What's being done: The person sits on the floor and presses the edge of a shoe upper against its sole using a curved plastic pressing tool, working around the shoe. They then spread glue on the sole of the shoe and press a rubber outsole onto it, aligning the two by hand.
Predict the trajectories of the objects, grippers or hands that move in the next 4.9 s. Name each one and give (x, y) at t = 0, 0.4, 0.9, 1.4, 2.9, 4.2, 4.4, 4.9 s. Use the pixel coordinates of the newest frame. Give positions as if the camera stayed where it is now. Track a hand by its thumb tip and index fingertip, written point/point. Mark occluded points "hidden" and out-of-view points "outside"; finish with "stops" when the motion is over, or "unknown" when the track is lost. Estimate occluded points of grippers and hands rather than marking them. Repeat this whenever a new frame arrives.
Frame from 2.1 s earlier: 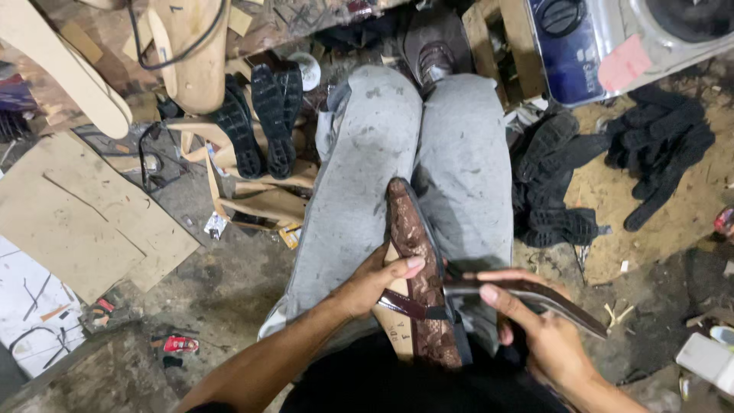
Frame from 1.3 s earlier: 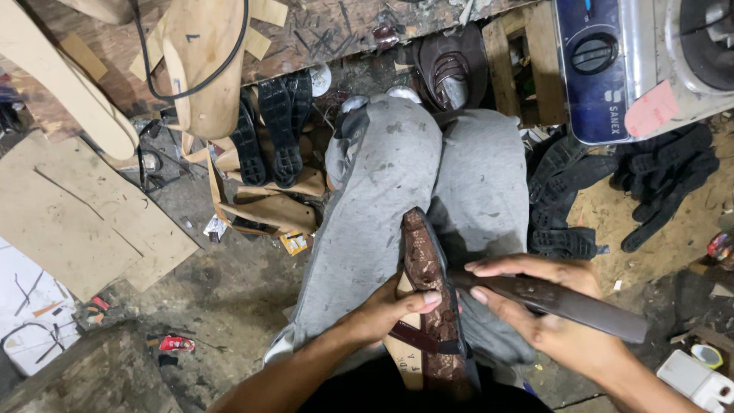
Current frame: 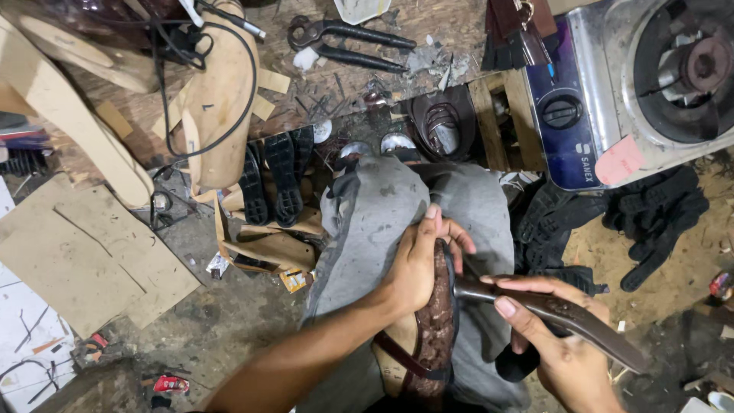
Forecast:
brown lace shoe with black sole on a wooden last: (431, 330) (433, 329) (418, 328) (468, 347) (460, 264) (415, 214) stops
curved metal cobbler's hammer with black handle: (548, 317) (561, 284) (535, 263) (544, 256) (618, 256) (612, 285) (557, 292) (592, 280)
left hand: (428, 209)/(468, 253) (429, 209)/(467, 254) (415, 198)/(454, 227) (495, 384)/(507, 295) (436, 308)/(505, 233) (433, 209)/(473, 170) (430, 212)/(472, 173) (438, 206)/(480, 169)
right hand: (503, 303)/(500, 288) (492, 284)/(491, 258) (471, 278)/(476, 253) (513, 286)/(531, 254) (519, 286)/(560, 277) (570, 300)/(555, 284) (566, 304)/(563, 286) (546, 282)/(535, 268)

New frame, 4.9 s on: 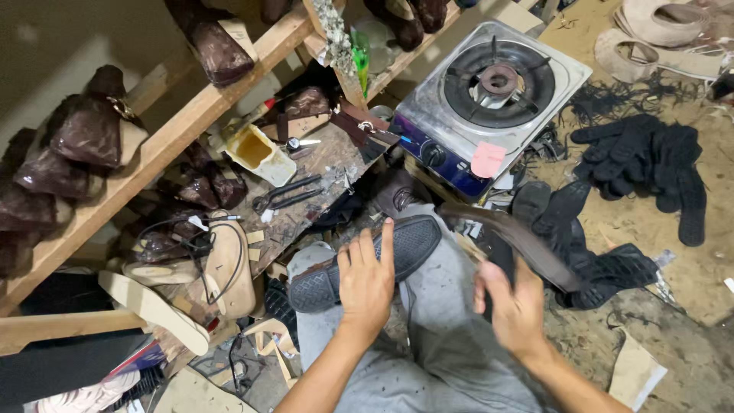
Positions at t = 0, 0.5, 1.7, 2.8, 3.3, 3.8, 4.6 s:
brown lace shoe with black sole on a wooden last: (367, 264) (371, 259) (374, 250) (380, 250) (377, 253) (374, 254) (368, 257)
curved metal cobbler's hammer with black handle: (507, 243) (450, 274) (313, 329) outside outside (383, 293) (552, 351)
left hand: (381, 254)/(384, 216) (320, 284)/(296, 269) (328, 269)/(308, 254) (302, 274)/(319, 255) (323, 273)/(315, 263) (316, 270)/(312, 261) (383, 252)/(389, 212)
right hand: (472, 262)/(468, 259) (450, 278)/(452, 260) (403, 305)/(404, 289) (415, 339)/(403, 309) (417, 314)/(421, 293) (434, 278)/(441, 264) (620, 291)/(600, 280)

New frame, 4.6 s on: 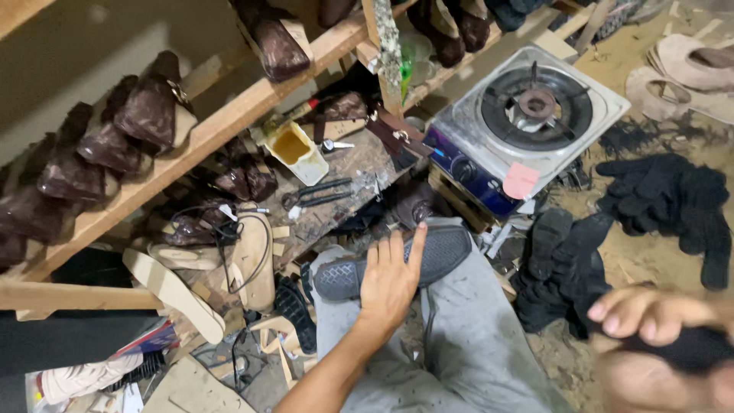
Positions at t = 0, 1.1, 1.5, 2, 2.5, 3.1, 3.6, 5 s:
brown lace shoe with black sole on a wooden last: (392, 264) (387, 256) (462, 319) (479, 326) (458, 327) (457, 331) (444, 327) (461, 289)
curved metal cobbler's hammer with black handle: (688, 348) (527, 311) outside outside stops
left hand: (408, 260)/(419, 221) (398, 270)/(424, 217) (463, 313)/(430, 233) (426, 286)/(412, 234) (360, 276)/(388, 252) (355, 293)/(383, 278) (349, 299)/(369, 286) (365, 295)/(352, 265)
right hand: (664, 322)/(642, 309) (497, 296)/(494, 287) (539, 349)/(493, 323) (530, 365)/(462, 350) (497, 385)/(497, 328) (505, 383)/(485, 343) (500, 360)/(466, 343) (546, 268)/(520, 264)

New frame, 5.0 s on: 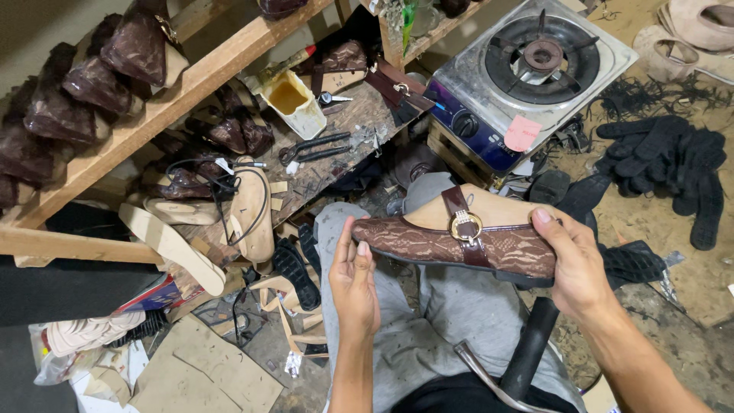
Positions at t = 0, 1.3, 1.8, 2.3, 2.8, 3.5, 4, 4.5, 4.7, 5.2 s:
brown lace shoe with black sole on a wooden last: (459, 239) (421, 340) (433, 342) (444, 344) (465, 358) (472, 364) (476, 367) (452, 350) (414, 336) (402, 247)
curved metal cobbler's hammer with black handle: (514, 379) (576, 378) (516, 345) (499, 323) (485, 291) (435, 235) (397, 197) (441, 235) (490, 346) (467, 378)
left hand: (364, 245)/(351, 217) (409, 365)/(428, 344) (421, 365)/(426, 342) (433, 375)/(435, 348) (452, 387)/(453, 369) (462, 403)/(455, 380) (465, 400)/(460, 382) (436, 375)/(430, 356) (400, 359)/(397, 335) (321, 280)/(328, 249)
right hand: (544, 216)/(518, 214) (542, 387)/(543, 366) (492, 351)/(484, 339) (487, 330)/(485, 315) (482, 308)/(482, 295) (459, 262)/(456, 255) (434, 248)/(435, 244) (457, 255)/(450, 244) (497, 346)/(476, 329) (490, 228)/(488, 206)

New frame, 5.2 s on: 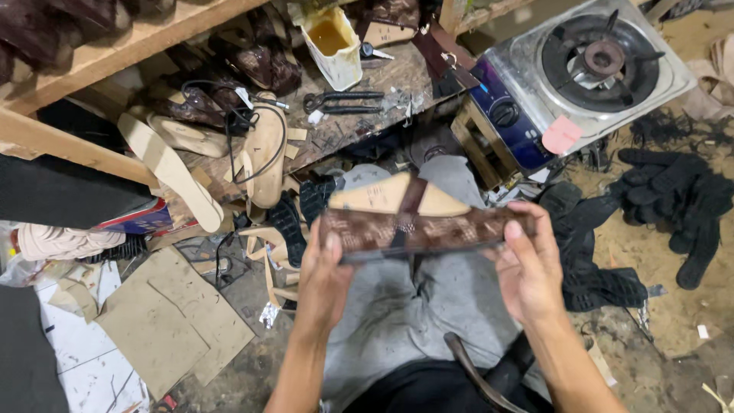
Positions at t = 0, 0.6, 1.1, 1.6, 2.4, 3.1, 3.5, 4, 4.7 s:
brown lace shoe with black sole on a wooden last: (419, 224) (421, 226) (422, 232) (426, 225) (429, 222) (457, 318) (415, 297) (435, 314) (442, 329)
curved metal cobbler's hammer with black handle: (499, 381) (499, 381) (499, 381) (499, 381) (499, 381) (499, 381) (508, 390) (547, 391) (532, 330)
left hand: (331, 239)/(341, 209) (329, 232)/(323, 198) (332, 233)/(327, 203) (314, 237)/(326, 199) (320, 238)/(332, 202) (427, 337)/(438, 300) (408, 308)/(407, 285) (437, 333)/(434, 309) (445, 355)/(440, 335)
right hand: (513, 223)/(513, 201) (522, 216)/(505, 201) (518, 219)/(502, 202) (563, 214)/(518, 207) (559, 208)/(519, 201) (487, 227)/(471, 209) (531, 392)/(495, 368) outside/(537, 376) (489, 349)/(481, 330)

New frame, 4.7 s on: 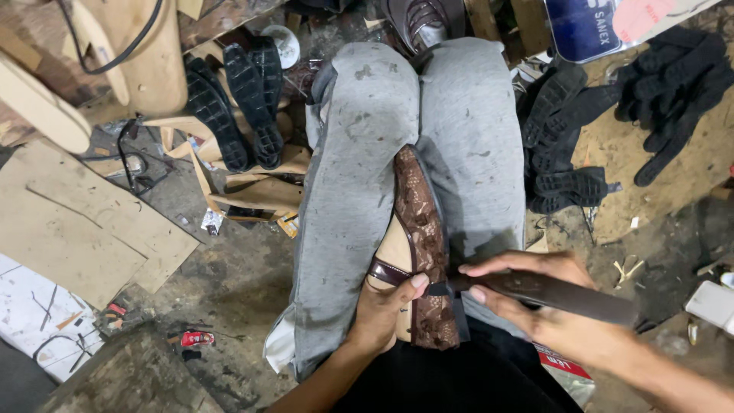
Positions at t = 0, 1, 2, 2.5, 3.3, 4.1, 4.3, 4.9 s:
brown lace shoe with black sole on a wooden last: (417, 252) (430, 264) (430, 245) (387, 110) (402, 82) (409, 81) (406, 80) (397, 82)
curved metal cobbler's hammer with black handle: (541, 294) (551, 253) (617, 205) outside outside outside (439, 175) (546, 186)
left hand: (420, 281)/(414, 256) (431, 299)/(404, 266) (402, 242)/(413, 216) (282, 88)/(273, 71) (299, 51)/(294, 44) (256, 56)/(298, 49) (248, 49)/(290, 43) (249, 54)/(284, 49)
right hand: (481, 300)/(472, 276) (510, 249)/(507, 237) (582, 159)/(551, 143) (561, 184)/(583, 141) (497, 225)/(516, 184) (473, 253)/(466, 215) (394, 159)/(397, 143) (470, 166)/(481, 140)

